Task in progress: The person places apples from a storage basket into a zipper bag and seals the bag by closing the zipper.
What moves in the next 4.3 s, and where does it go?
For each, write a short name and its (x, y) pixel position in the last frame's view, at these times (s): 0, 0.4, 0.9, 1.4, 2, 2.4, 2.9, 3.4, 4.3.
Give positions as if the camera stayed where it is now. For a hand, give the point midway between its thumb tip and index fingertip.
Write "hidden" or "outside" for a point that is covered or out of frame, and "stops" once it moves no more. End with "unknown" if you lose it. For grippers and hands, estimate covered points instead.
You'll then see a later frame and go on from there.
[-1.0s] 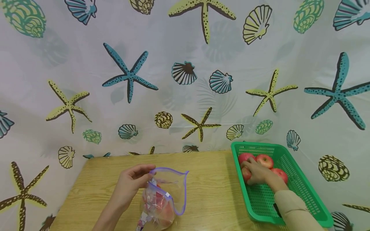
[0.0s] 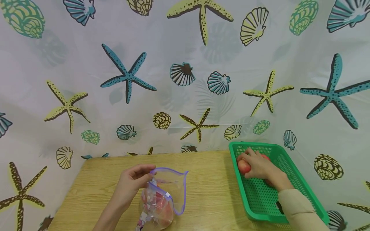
red apple with yellow patch: (245, 166) (244, 165) (238, 163) (230, 163) (216, 163) (206, 166) (187, 174) (177, 180) (169, 191)
right hand: (240, 166) (239, 163) (233, 162) (225, 162) (212, 162) (203, 165) (186, 175) (176, 180) (173, 174)

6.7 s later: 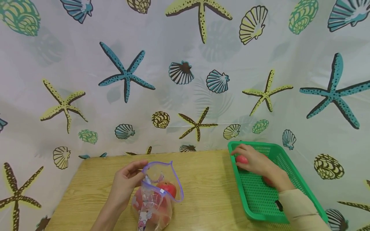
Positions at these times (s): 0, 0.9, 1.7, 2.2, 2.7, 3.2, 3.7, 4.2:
bright red apple: (270, 180) (270, 180) (270, 180) (272, 177) (272, 179) (272, 179) (269, 177) (266, 170)
right hand: (232, 157) (248, 155) (255, 161) (263, 169) (263, 171) (263, 172) (262, 170) (259, 163)

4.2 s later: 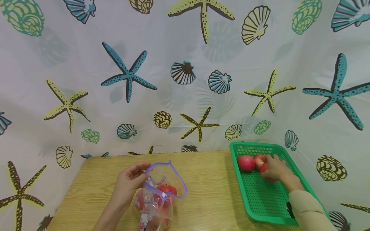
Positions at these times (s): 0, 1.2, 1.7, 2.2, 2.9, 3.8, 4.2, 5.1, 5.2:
clear zipper bag with purple seal: (158, 196) (159, 197) (159, 197) (159, 197) (158, 197) (159, 198) (159, 198) (154, 204) (154, 204)
bright red apple: (268, 171) (257, 161) (246, 156) (234, 155) (221, 156) (201, 161) (187, 166) (168, 184) (167, 185)
right hand: (261, 164) (250, 157) (241, 153) (229, 153) (216, 154) (198, 158) (185, 165) (165, 182) (164, 183)

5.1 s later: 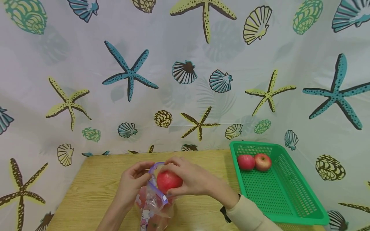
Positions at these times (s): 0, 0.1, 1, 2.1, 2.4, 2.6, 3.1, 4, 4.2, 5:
clear zipper bag with purple seal: (156, 202) (155, 202) (159, 197) stops
bright red apple: (169, 182) (168, 183) (173, 190) stops
right hand: (166, 180) (165, 181) (184, 173) (203, 165) (213, 164) (217, 163) (230, 156) (238, 162) (237, 164) (241, 168)

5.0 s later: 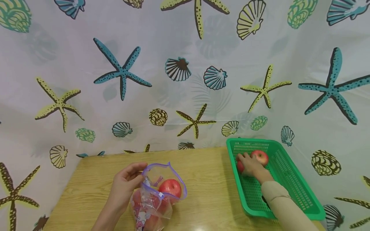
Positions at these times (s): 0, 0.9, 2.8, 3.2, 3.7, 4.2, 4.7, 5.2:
pinkish red apple: (241, 166) (241, 168) (237, 155) (231, 155) (218, 156) (203, 158) (186, 165) (166, 180)
right hand: (238, 165) (238, 167) (231, 154) (225, 153) (213, 155) (198, 158) (182, 166) (164, 178)

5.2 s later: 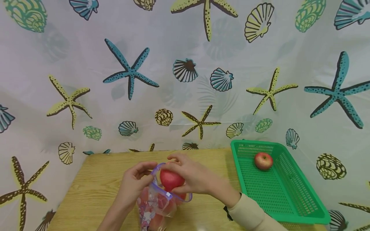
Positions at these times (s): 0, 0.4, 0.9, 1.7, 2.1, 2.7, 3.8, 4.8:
pinkish red apple: (172, 178) (164, 185) (162, 186) (153, 202) stops
left hand: (158, 168) (153, 166) (154, 165) (150, 166) (151, 167) stops
right hand: (169, 177) (172, 180) (169, 185) (187, 174) (195, 172) (208, 166) (240, 157) (253, 162)

